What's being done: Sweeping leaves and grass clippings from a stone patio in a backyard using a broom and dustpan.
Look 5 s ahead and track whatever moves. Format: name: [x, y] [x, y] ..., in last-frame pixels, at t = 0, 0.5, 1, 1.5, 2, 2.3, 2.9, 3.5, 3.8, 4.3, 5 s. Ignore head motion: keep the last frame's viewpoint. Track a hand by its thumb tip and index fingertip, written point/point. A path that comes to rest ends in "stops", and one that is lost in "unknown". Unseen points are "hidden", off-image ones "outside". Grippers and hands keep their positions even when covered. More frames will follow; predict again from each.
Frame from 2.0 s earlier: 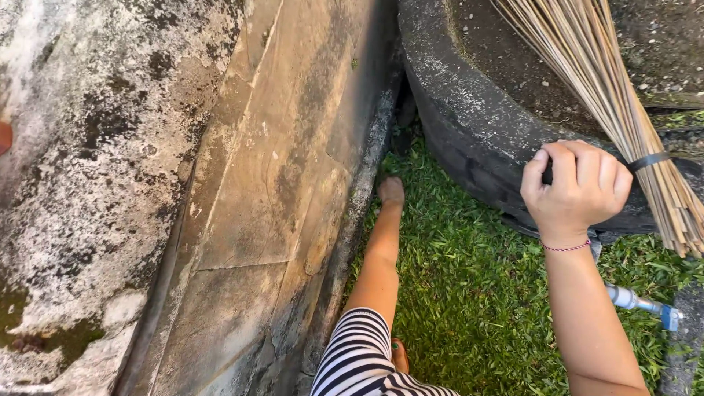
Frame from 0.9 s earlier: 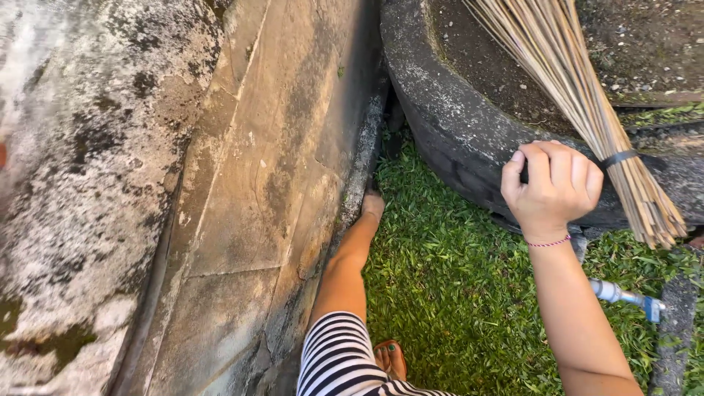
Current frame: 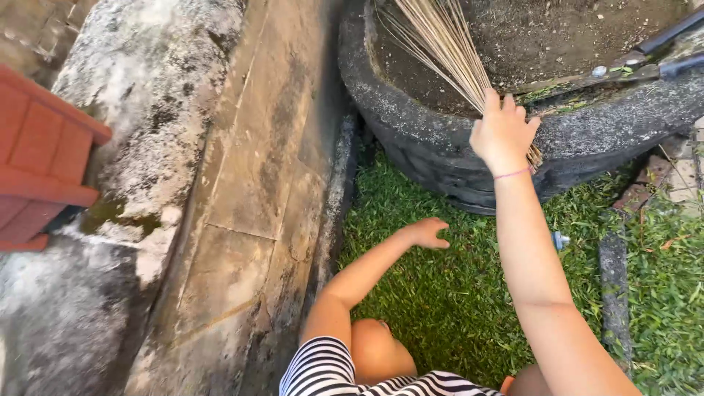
stick broom: [456, 61] outside outside outside outside outside outside [604, 327] outside outside outside
left hand: [448, 249]/[450, 225] [414, 215]/[408, 201] [399, 246]/[426, 256] [387, 348]/[420, 321] outside outside outside unknown
right hand: [478, 122]/[493, 85] [428, 120]/[429, 87] [415, 167]/[433, 136] [371, 332]/[431, 259] outside outside outside outside/[679, 383] outside outside unknown

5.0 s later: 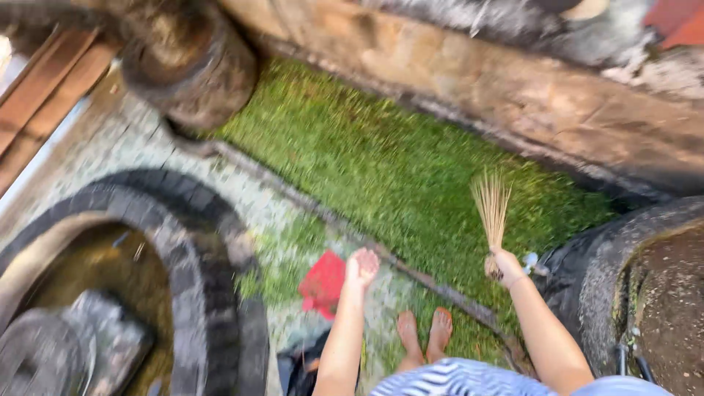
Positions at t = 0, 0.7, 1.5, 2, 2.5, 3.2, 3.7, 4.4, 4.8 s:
stick broom: [493, 222] [440, 259] [360, 228] [349, 203] [335, 211] [335, 237] [336, 256] [329, 242] [319, 229]
red long-handled dustpan: [324, 284] [324, 284] [324, 284] [324, 284] [346, 291] [308, 283] [320, 303] [337, 316] [317, 309]
black plastic trash bag: [303, 365] [303, 365] [303, 365] [303, 365] [303, 365] [303, 352] [301, 375] [275, 377] [275, 377]
left hand: [364, 242]/[366, 245] [319, 336]/[323, 328] [273, 335]/[276, 329] [322, 332]/[325, 327] [333, 350]/[336, 349] [312, 357]/[288, 358] [274, 392]/[275, 388] [327, 323]/[341, 322] [318, 282]/[329, 283]
right hand: [490, 244]/[487, 251] [456, 281]/[458, 288] [366, 259]/[375, 263] [363, 253]/[373, 248] [357, 274]/[360, 266] [332, 248]/[331, 247] [334, 266]/[335, 266] [333, 300]/[333, 294] [327, 285]/[328, 278]

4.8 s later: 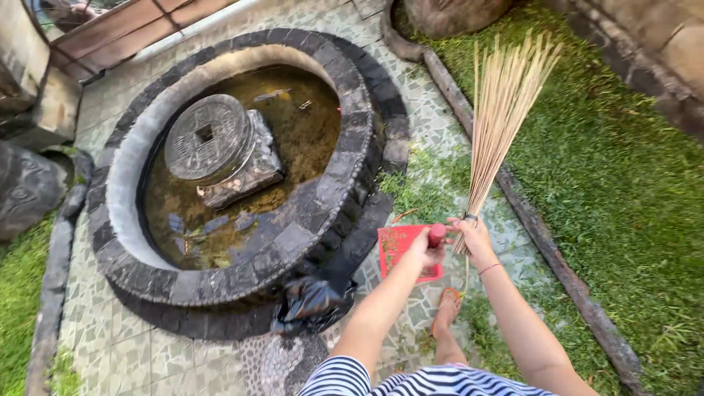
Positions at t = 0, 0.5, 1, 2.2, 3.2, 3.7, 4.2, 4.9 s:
stick broom: [495, 143] [488, 128] [478, 108] [411, 46] [425, 32] [438, 89] [431, 37] [463, 111]
red long-handled dustpan: [409, 252] [383, 165] [386, 121] [375, 78] [372, 65] [370, 71] [371, 75] [371, 79]
left hand: [430, 222]/[444, 231] [382, 154]/[392, 163] [365, 105]/[374, 113] [359, 78]/[360, 81] [344, 70]/[351, 77] [339, 69]/[346, 77] [341, 63]/[349, 72] [336, 67]/[346, 78]
right hand: [457, 221]/[461, 216] [474, 180]/[477, 185] [473, 159]/[476, 160] [426, 64]/[430, 58] [438, 37]/[437, 38] [445, 105]/[449, 105] [435, 54]/[438, 55] [467, 115]/[472, 119]

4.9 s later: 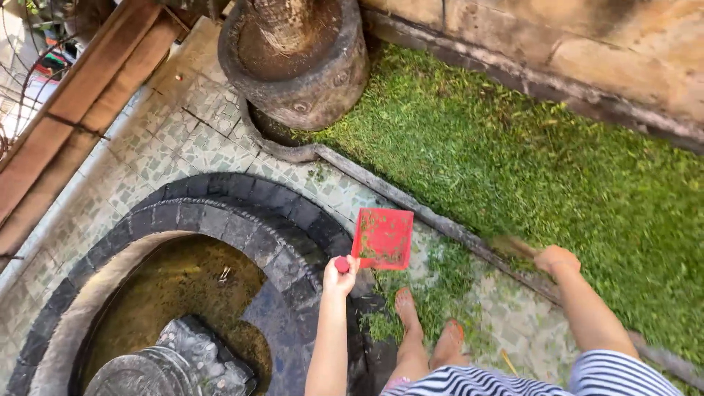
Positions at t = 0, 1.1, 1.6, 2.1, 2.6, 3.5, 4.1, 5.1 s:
stick broom: [519, 249] [498, 225] [430, 167] [401, 145] [446, 171] [437, 153] [451, 135] [483, 145]
red long-handled dustpan: [382, 240] [390, 246] [391, 222] [389, 215] [375, 213] [344, 181] [345, 173] [341, 157]
left hand: [341, 255]/[355, 256] [350, 261]/[364, 264] [348, 241]/[365, 243] [364, 225]/[371, 226] [355, 210]/[358, 208] [318, 157]/[327, 155] [370, 141]/[368, 146] [467, 153]/[460, 137]
right hand: [533, 259]/[534, 254] [522, 250]/[518, 240] [452, 187]/[440, 175] [421, 162]/[414, 155] [457, 161]/[458, 160] [455, 169]/[449, 167] [450, 152]/[451, 138] [480, 143]/[486, 135]

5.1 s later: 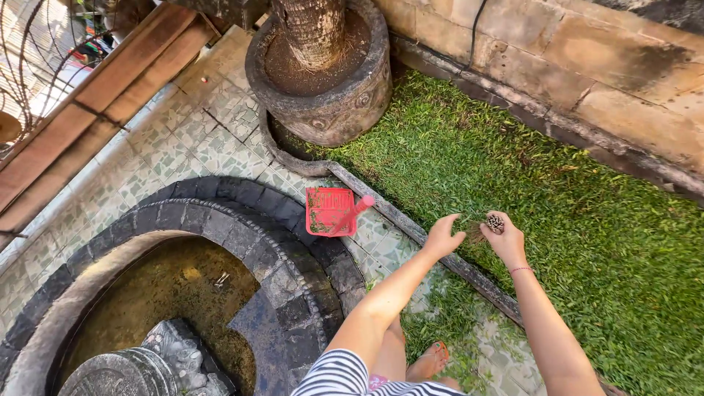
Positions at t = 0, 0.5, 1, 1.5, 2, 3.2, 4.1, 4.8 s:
stick broom: [484, 227] [463, 224] [423, 132] [442, 166] [443, 143] [452, 189] [463, 200] [564, 237]
red long-handled dustpan: [333, 212] [333, 212] [323, 202] [317, 207] stops
left hand: [465, 233]/[458, 212] [359, 199]/[362, 194] [309, 191]/[318, 181] [285, 175]/[295, 172] [338, 161]/[350, 160] [372, 160]/[376, 155] [388, 163]/[392, 160] [441, 196]/[445, 192]
right hand: [480, 225]/[488, 215] [458, 216]/[462, 217] [418, 120]/[419, 123] [437, 152]/[437, 157] [431, 127]/[429, 134] [441, 178]/[441, 188] [452, 189]/[456, 198] [543, 219]/[547, 225]

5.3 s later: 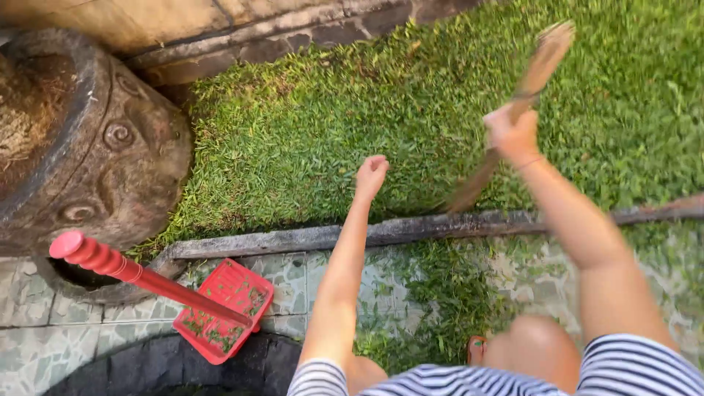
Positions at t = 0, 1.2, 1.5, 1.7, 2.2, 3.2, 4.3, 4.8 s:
stick broom: [512, 119] [694, 124] [545, 115] [623, 128] outside [493, 204] [626, 285] [583, 271]
left hand: [386, 160]/[383, 156] [423, 176]/[421, 170] [437, 177]/[435, 173] [441, 183]/[438, 177] [499, 170]/[492, 168] [500, 198]/[502, 208] [508, 230]/[512, 233] [511, 229]/[515, 232]
right hand: [492, 113]/[493, 123] outside [516, 108]/[525, 122] [603, 112]/[594, 125] outside [513, 221]/[504, 209] [638, 351]/[651, 337] [600, 325]/[620, 307]

